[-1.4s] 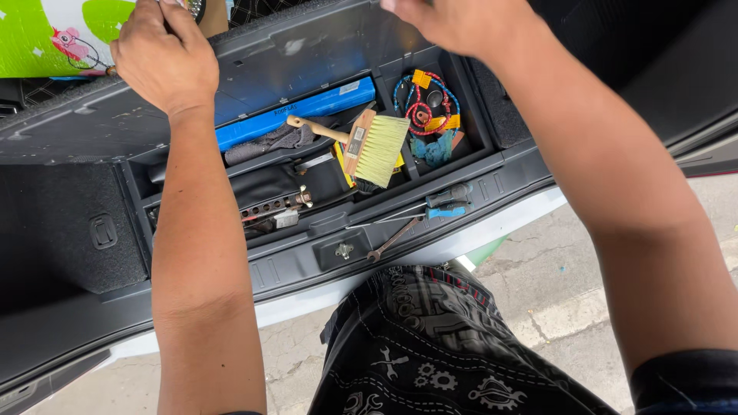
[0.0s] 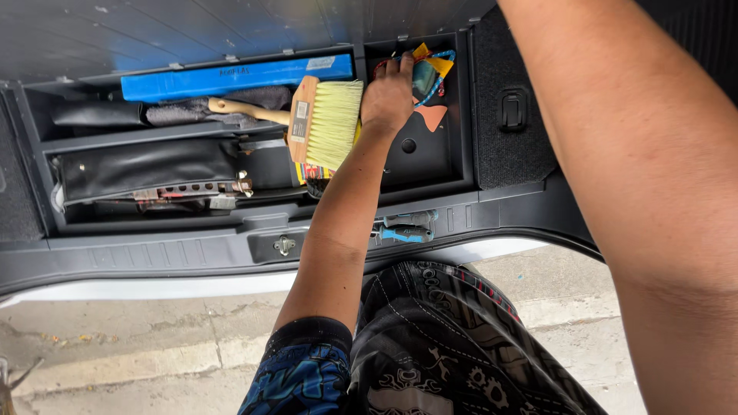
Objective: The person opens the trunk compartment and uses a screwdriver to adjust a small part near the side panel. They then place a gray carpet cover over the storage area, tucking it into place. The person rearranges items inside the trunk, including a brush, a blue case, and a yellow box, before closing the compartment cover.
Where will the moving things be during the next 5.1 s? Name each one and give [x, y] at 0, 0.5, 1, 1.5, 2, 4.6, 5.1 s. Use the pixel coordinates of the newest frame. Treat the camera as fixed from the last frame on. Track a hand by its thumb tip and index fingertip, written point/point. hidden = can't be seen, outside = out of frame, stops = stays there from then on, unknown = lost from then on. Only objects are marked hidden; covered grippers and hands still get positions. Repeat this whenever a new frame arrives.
gray carpeted compartment cover: hidden hidden [288, 6] [313, 9] [278, 0] hidden [243, 147]
wooden brush with yellow bristles: [304, 119] [307, 111] [401, 102] stops
yellow patterned box: [314, 169] [314, 169] [314, 169] [342, 144] [326, 129] [332, 146] [345, 160]
red and blue bungee cords: [423, 76] [435, 140] stops
left hand: [407, 87]/[404, 49] [358, 139]/[324, 118] [384, 135]/[366, 126] [335, 125]/[303, 126] [339, 133]/[325, 117] [371, 189]/[358, 155] [306, 269]/[311, 256]

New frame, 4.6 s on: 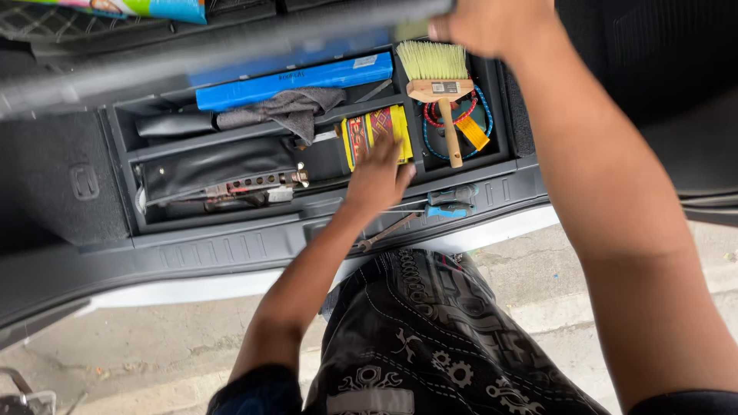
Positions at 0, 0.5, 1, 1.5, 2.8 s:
gray carpeted compartment cover: hidden [294, 147] [281, 109] [300, 108] [304, 102]
yellow patterned box: [375, 137] [386, 149] [398, 160] stops
blue-handled screwdriver: [436, 211] [432, 216] [425, 230] [425, 252] [442, 241]
dark-handled screwdriver: [438, 197] [438, 197] [438, 197] [444, 195] [459, 239]
metal wrench: [387, 231] [385, 236] [394, 232] [394, 232] [400, 257]
left hand: [412, 173]/[397, 145] [356, 254]/[358, 243] [342, 176]/[328, 126] [309, 169]/[323, 138] [380, 263]/[372, 255]

